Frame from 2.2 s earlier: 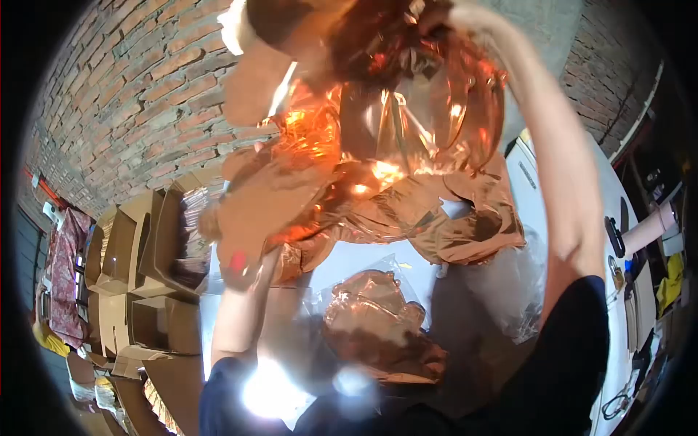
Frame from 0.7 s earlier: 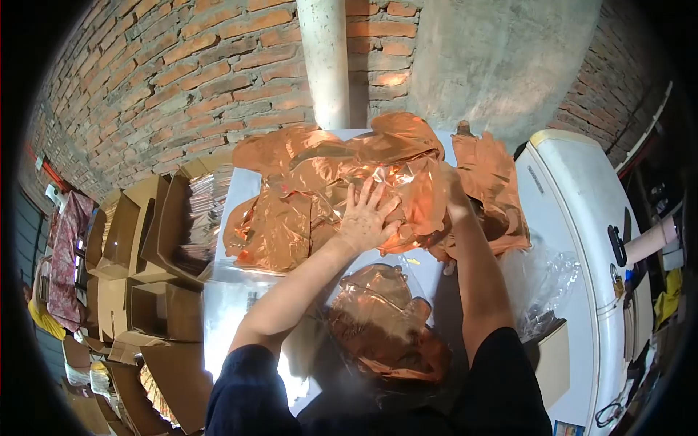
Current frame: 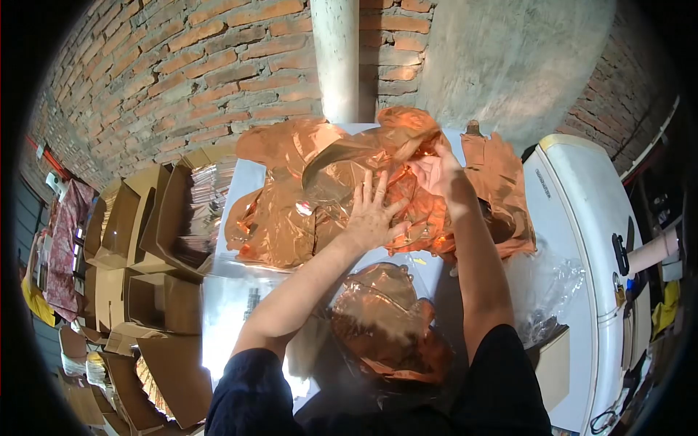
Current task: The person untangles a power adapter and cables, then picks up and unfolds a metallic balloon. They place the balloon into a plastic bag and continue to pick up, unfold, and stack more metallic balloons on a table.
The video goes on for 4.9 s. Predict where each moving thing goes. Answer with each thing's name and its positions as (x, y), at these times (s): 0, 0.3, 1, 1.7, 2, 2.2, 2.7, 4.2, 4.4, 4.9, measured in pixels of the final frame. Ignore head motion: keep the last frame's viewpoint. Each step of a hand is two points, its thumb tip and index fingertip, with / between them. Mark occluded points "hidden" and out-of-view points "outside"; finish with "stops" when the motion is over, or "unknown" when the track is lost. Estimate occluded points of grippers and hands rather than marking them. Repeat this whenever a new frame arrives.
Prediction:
copper foil balloon: (387, 185) (393, 179) (399, 178) (406, 183) (411, 183) (400, 171) (363, 191) (344, 193) stops
left hand: (409, 226)/(405, 199) (410, 221)/(400, 193) (404, 123)/(405, 108) (403, 212)/(398, 180) (407, 226)/(395, 186) (409, 226)/(395, 183) (342, 189)/(339, 176) (324, 199)/(328, 184) (326, 211)/(325, 194) (338, 238)/(338, 208)
right hand: (433, 141)/(411, 156) (426, 145)/(419, 143) (402, 179)/(400, 165) (402, 176)/(396, 171) (401, 143)/(395, 136) (420, 108)/(420, 103) (373, 180)/(371, 160) (359, 212)/(363, 187) (358, 224)/(359, 194) (365, 191)/(360, 181)

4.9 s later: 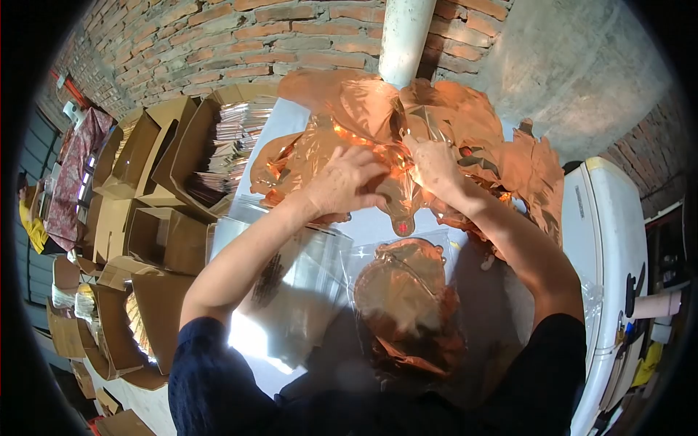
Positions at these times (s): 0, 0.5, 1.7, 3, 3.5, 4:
copper foil balloon: (395, 155) (396, 151) (516, 206) (558, 207) stops
copper foil balloon: (529, 183) (529, 183) (529, 183) (533, 203) (556, 203) (584, 199)
left hand: (380, 202)/(386, 170) (383, 207)/(394, 192) (472, 242)/(491, 197) (520, 226)/(522, 181) (564, 240)/(585, 200) (600, 194)/(604, 147)
right hand: (416, 159)/(413, 147) (415, 161)/(414, 144) (579, 253)/(584, 240) (564, 213)/(559, 213) (590, 197)/(586, 177) (627, 207)/(619, 169)

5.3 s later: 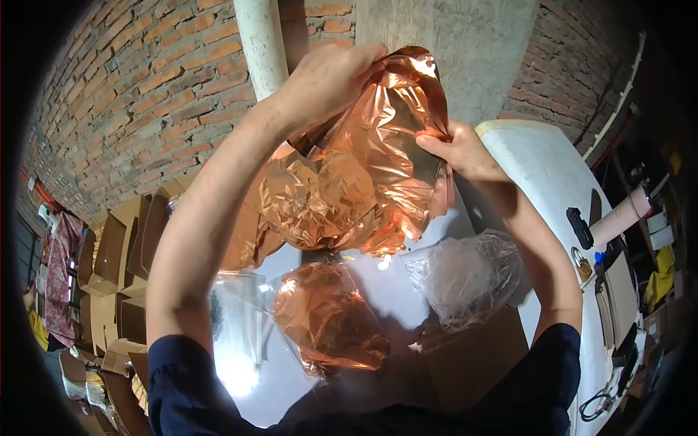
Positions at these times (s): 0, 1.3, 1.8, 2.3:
copper foil balloon: (398, 136) (441, 142) (381, 170) (381, 177)
left hand: (375, 67)/(375, 59) (389, 112)/(384, 109) (356, 154)/(359, 134) (389, 190)/(392, 179)
right hand: (418, 137)/(417, 128) (483, 155)/(488, 153) (423, 193)/(419, 188) (388, 205)/(395, 200)

